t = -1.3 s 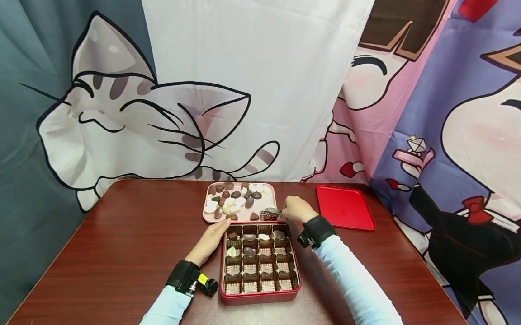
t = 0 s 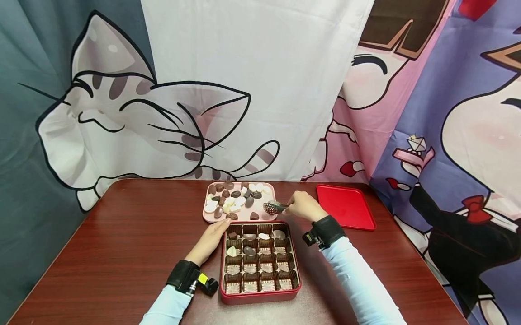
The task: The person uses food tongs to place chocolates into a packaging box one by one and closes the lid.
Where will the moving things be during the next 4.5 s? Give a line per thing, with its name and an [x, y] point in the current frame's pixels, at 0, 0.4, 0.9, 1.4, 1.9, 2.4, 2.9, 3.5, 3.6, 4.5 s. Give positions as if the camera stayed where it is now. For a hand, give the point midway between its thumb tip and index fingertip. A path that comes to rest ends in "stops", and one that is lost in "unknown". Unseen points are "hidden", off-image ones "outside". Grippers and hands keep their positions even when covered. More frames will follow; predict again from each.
metal food tongs: [276, 208] [281, 209] [282, 222] [277, 238] [279, 242] [280, 235] [277, 219] [265, 201] [264, 202] [257, 201]
right hand: [279, 214] [286, 217] [287, 231] [285, 244] [284, 249] [284, 240] [281, 223] [270, 211] [270, 210] [259, 210]

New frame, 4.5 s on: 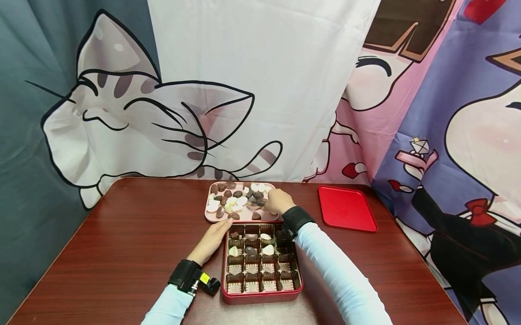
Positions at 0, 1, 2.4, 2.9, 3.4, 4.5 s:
metal food tongs: [259, 201] [276, 202] [299, 241] [285, 220] [263, 202] [241, 207]
dark oval chocolate: [252, 201] [266, 201] [282, 250] stops
right hand: [261, 210] [279, 212] [302, 246] [287, 224] [267, 210] [245, 211]

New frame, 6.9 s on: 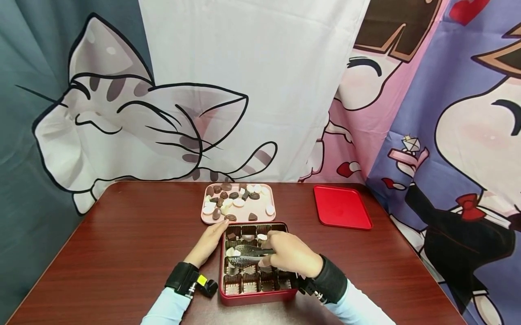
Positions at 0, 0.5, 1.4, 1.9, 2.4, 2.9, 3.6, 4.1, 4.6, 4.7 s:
metal food tongs: [250, 255] [248, 261] [266, 223] [249, 207] [238, 206] [234, 208] [235, 206] [241, 205] [253, 201] [255, 203]
white rectangular chocolate: [236, 254] [234, 262] [235, 269] stops
cream leaf-shaped chocolate: [225, 209] [225, 209] [225, 209] [225, 209] [225, 209] [225, 209] [225, 208] [230, 205] [241, 195] [243, 196]
right hand: [257, 262] [255, 265] [267, 228] [253, 216] [244, 214] [239, 215] [239, 214] [245, 214] [257, 213] [260, 215]

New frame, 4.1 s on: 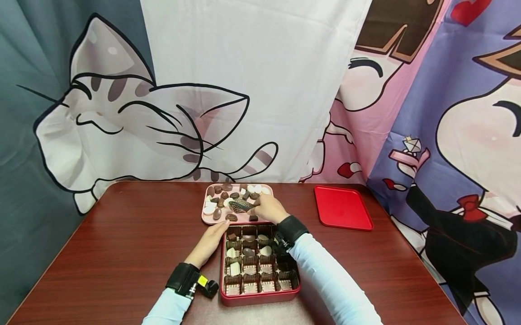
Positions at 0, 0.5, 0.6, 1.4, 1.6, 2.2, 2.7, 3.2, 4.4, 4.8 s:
metal food tongs: [242, 206] [253, 201] [256, 203] [272, 235] [274, 243] [269, 256] [271, 235] [259, 206] [249, 204] [252, 201]
cream leaf-shaped chocolate: [231, 205] [242, 195] [244, 197] [251, 232] [252, 243] [252, 269] stops
right hand: [245, 215] [258, 213] [260, 215] [273, 239] [275, 248] [273, 259] [272, 239] [263, 216] [253, 209] [254, 208]

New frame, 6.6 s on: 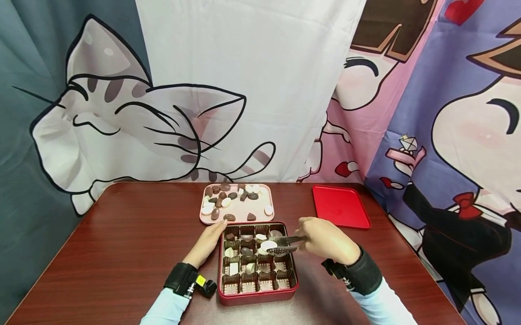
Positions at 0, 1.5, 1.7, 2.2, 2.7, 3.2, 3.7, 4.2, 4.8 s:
metal food tongs: [284, 245] [283, 231] [279, 219] [269, 205] [259, 211] [256, 213] [256, 212] [261, 208] [277, 215]
white round chocolate: [269, 246] [265, 267] stops
brown heart-shaped chocolate: [251, 217] [251, 217] [251, 217] [251, 217] [251, 217] [251, 216] [251, 215] [253, 211] [262, 218]
right hand: [293, 247] [288, 233] [283, 222] [273, 213] [263, 218] [260, 218] [260, 218] [264, 216] [280, 221]

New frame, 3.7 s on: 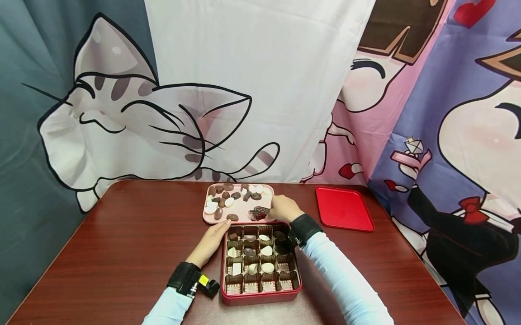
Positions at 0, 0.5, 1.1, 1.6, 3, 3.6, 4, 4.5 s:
metal food tongs: [260, 212] [265, 208] [281, 216] [297, 237] [293, 228] [275, 199] [271, 199] [265, 197]
brown heart-shaped chocolate: [255, 216] [257, 212] [266, 218] [281, 240] [284, 267] stops
right hand: [263, 218] [268, 216] [284, 222] [301, 241] [295, 231] [277, 208] [273, 206] [268, 203]

